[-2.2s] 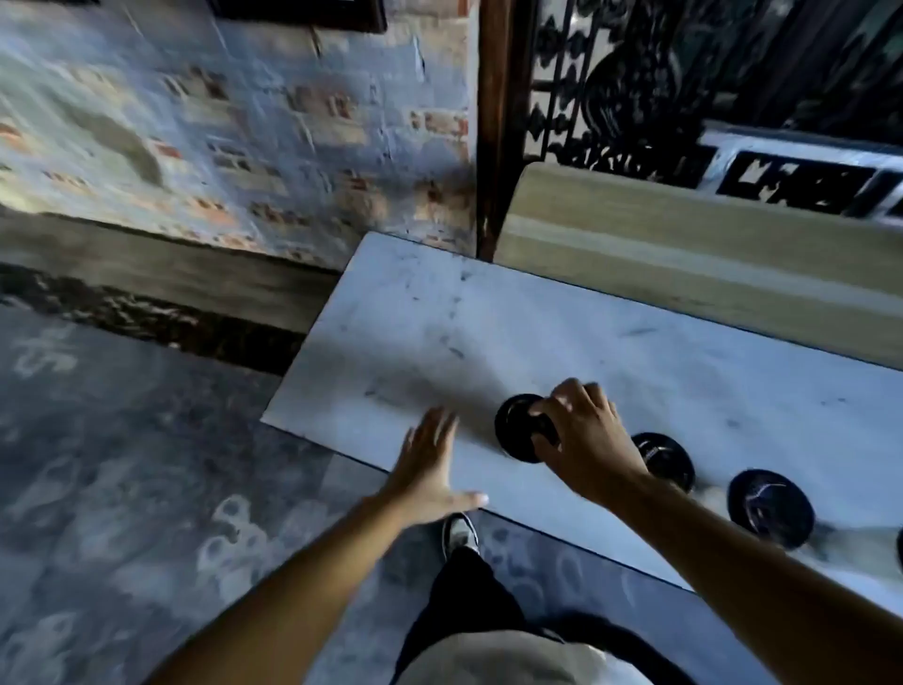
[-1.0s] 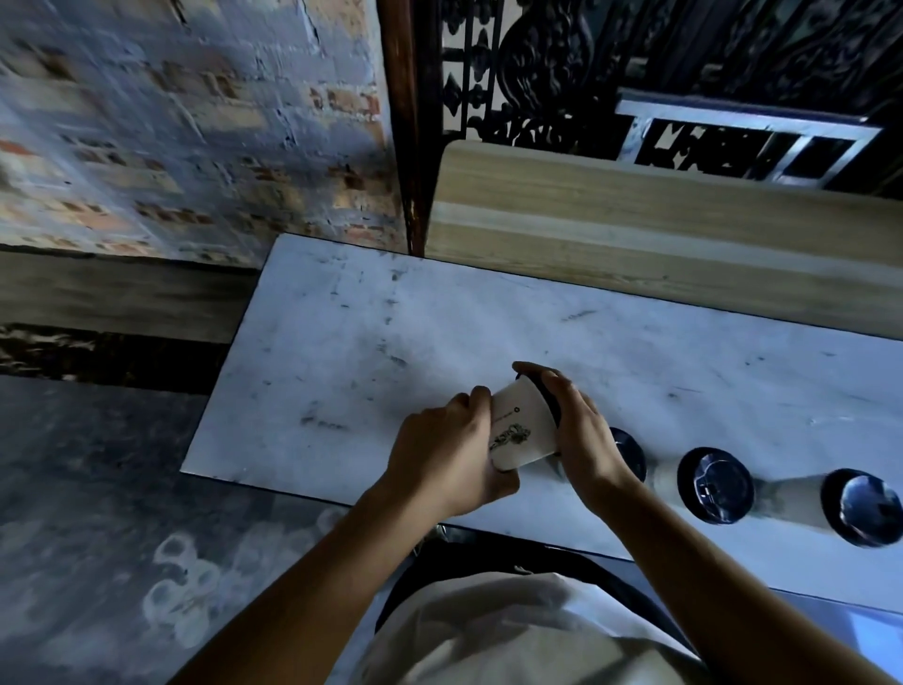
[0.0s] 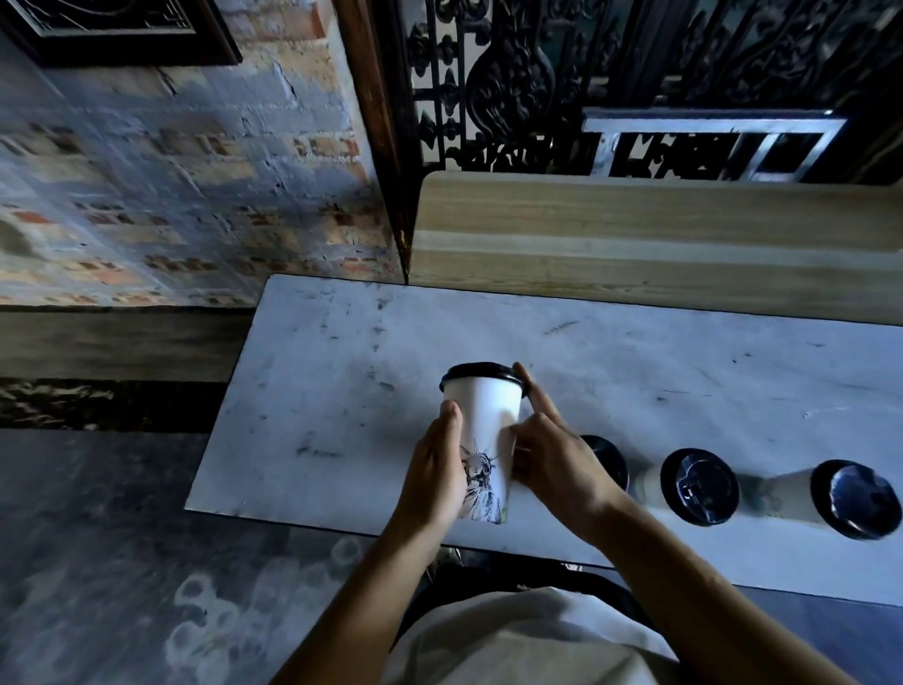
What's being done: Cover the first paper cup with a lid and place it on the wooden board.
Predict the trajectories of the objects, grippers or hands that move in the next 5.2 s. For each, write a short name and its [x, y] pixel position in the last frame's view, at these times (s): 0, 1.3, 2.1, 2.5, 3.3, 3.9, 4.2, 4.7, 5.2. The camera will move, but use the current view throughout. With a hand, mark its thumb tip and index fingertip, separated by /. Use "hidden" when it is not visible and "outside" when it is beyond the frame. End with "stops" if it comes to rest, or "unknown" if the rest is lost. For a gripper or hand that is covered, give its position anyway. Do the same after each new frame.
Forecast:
white paper cup with black lid: [483, 441] [517, 430] [516, 413] [518, 415] [517, 368] [440, 216] [437, 205] [435, 210] [440, 213]
left hand: [452, 393]/[475, 411] [476, 419]/[474, 402] [475, 418]/[471, 399] [480, 427]/[478, 401] [505, 423]/[471, 367] [440, 259]/[426, 229] [429, 240]/[419, 202] [428, 254]/[411, 220] [460, 363]/[470, 343]
right hand: [515, 426]/[509, 365] [545, 437]/[551, 372] [544, 435]/[523, 389] [546, 435]/[534, 390] [535, 406]/[525, 351] [447, 246]/[453, 228] [447, 237]/[449, 220] [453, 253]/[459, 228] [555, 317]/[553, 296]

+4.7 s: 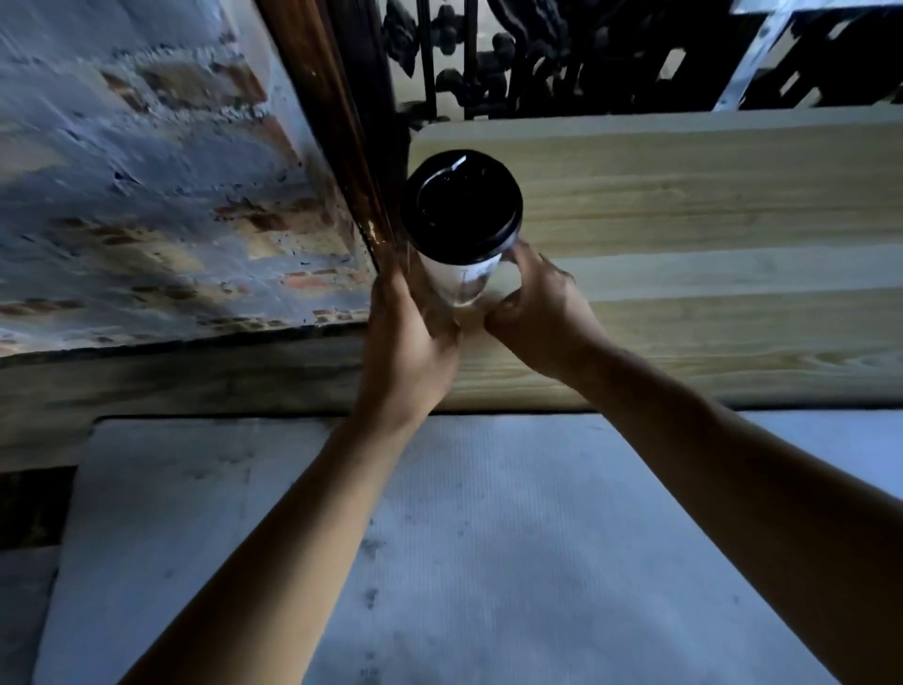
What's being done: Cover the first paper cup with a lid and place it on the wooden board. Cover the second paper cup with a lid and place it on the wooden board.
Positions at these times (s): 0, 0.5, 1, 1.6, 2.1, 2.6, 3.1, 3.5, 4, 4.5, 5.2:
left hand: [449, 323]/[401, 247] outside/[646, 665] outside unknown
right hand: [506, 317]/[505, 252] outside outside unknown

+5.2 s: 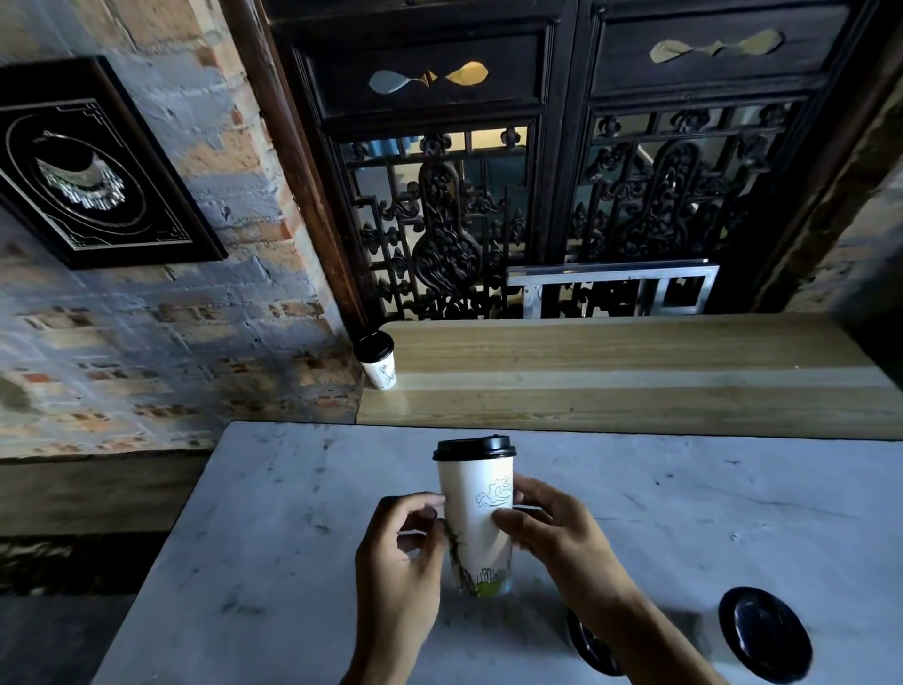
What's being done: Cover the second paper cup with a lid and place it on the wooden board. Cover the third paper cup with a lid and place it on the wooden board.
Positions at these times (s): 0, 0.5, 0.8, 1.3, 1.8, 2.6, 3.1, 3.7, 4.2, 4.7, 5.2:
white paper cup with black lid: [477, 514] [478, 498] [479, 500] [469, 498] [472, 495] [481, 485] [486, 455] [452, 356] stops
left hand: [433, 525]/[445, 505] [447, 521]/[448, 491] [447, 521]/[441, 491] [440, 512]/[434, 488] [440, 514]/[438, 485] [471, 518]/[459, 494] [482, 494]/[464, 467] [437, 390]/[436, 367] [445, 391]/[444, 374] [449, 431]/[452, 412] [546, 657]/[527, 570]
right hand: [500, 522]/[486, 488] [504, 516]/[504, 472] [486, 529]/[490, 479] [502, 515]/[496, 472] [488, 523]/[483, 476] [510, 512]/[502, 467] [503, 503]/[493, 461] [462, 381]/[462, 360] [471, 385]/[464, 366] [541, 401]/[540, 378] [631, 594]/[611, 566]

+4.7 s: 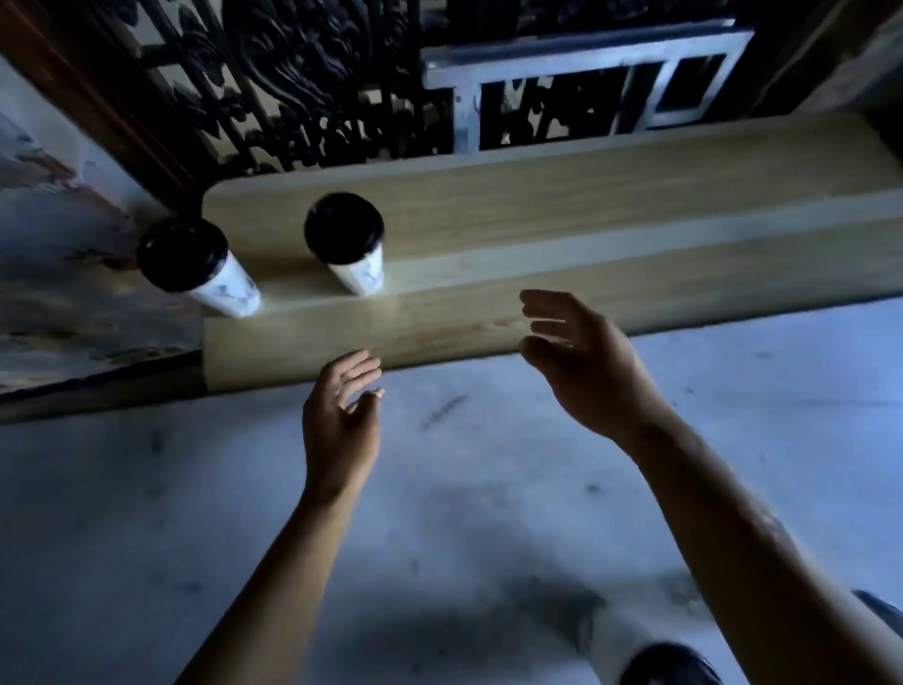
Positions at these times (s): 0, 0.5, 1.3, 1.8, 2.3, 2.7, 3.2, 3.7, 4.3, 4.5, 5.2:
white paper cup with black lid: [652, 660] [652, 660] outside outside outside outside outside [733, 649] [774, 660] [769, 639] [803, 664]
left hand: [367, 393]/[367, 359] outside/[527, 605] outside outside outside outside outside outside outside outside outside
right hand: [529, 341]/[521, 293] outside/[698, 661] outside outside outside/[770, 629] outside/[800, 631] outside [838, 671]/[799, 600] outside/[827, 638] outside/[853, 614] outside/[858, 635]

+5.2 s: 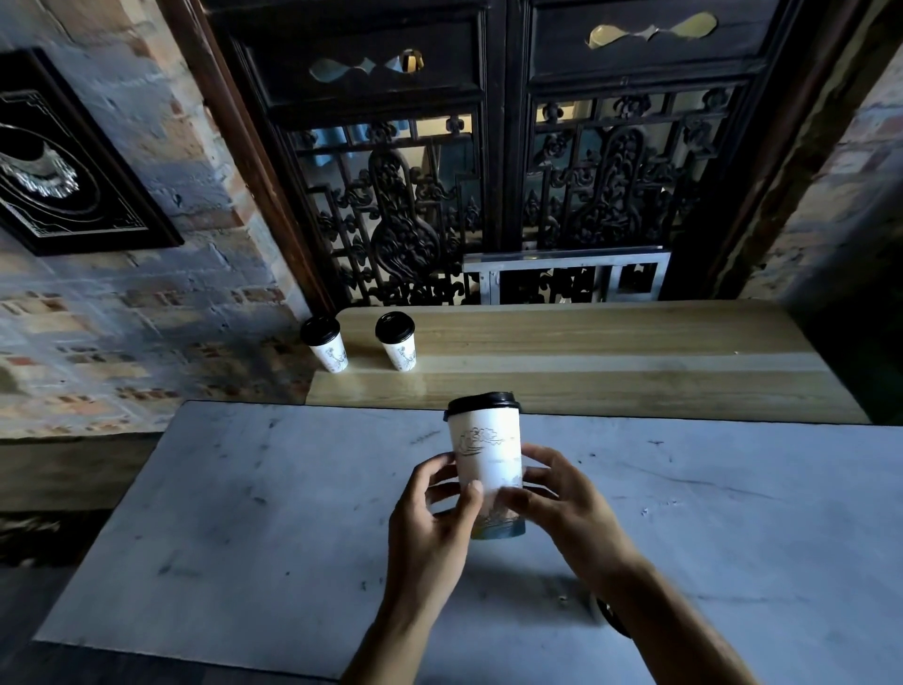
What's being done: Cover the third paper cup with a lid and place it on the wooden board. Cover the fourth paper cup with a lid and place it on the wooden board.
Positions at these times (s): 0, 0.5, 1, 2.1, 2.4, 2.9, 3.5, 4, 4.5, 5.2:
white paper cup with black lid: [488, 463] [494, 464] [501, 438] [502, 427] [492, 402] [465, 334] [469, 336] stops
white paper cup with black lid: [608, 613] [608, 613] [608, 613] [608, 613] [608, 613] [608, 613] [608, 613] [608, 613] [633, 597] [631, 534]
left hand: [474, 486]/[464, 461] [463, 488]/[464, 454] [479, 452]/[478, 432] [487, 439]/[477, 418] [482, 420]/[467, 397] [456, 365]/[448, 344] [463, 374]/[454, 356] [459, 435]/[467, 413] [629, 672]/[589, 568] [614, 576]/[591, 510]
right hand: [505, 501]/[509, 453] [513, 485]/[512, 449] [518, 471]/[525, 424] [519, 460]/[515, 417] [505, 436]/[504, 398] [469, 359]/[478, 340] [467, 363]/[480, 346] [555, 411]/[548, 399] [657, 608]/[650, 573] [659, 489]/[640, 494]

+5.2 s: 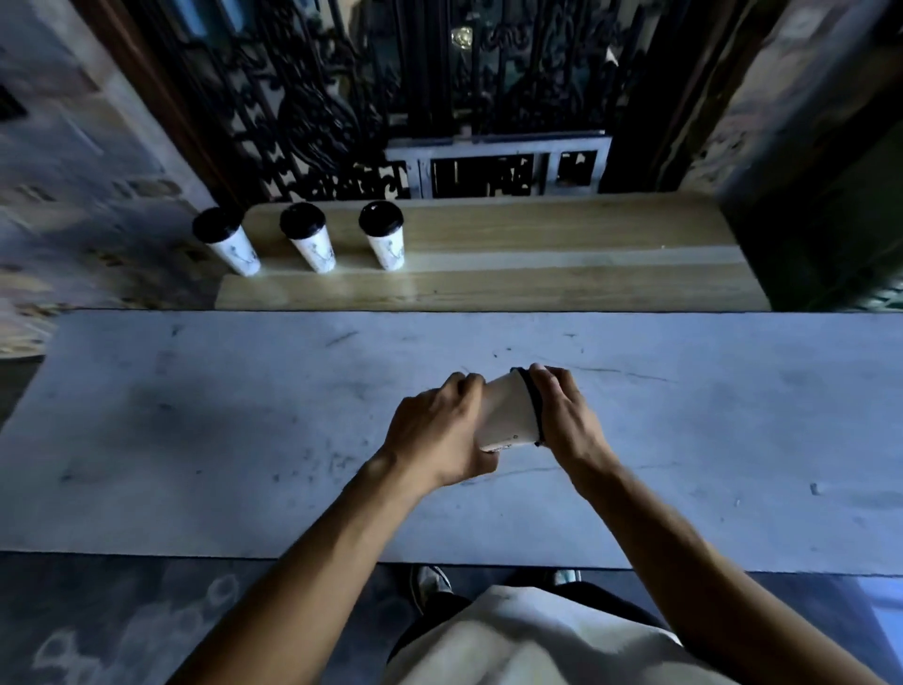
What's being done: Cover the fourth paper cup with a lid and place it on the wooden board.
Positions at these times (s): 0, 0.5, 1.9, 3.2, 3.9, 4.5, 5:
white paper cup with black lid: [505, 411] [506, 409] [533, 330] [538, 304] [540, 306] [539, 309] [531, 303]
left hand: [490, 450]/[475, 392] [490, 446]/[479, 384] [507, 290]/[536, 315] [505, 307]/[504, 278] [525, 306]/[506, 278] [509, 319]/[507, 281] [512, 308]/[495, 276]
right hand: [539, 368]/[525, 376] [537, 368]/[497, 356] [557, 336]/[520, 316] [557, 304]/[561, 277] [553, 313]/[554, 279] [553, 319]/[550, 282] [563, 328]/[552, 290]

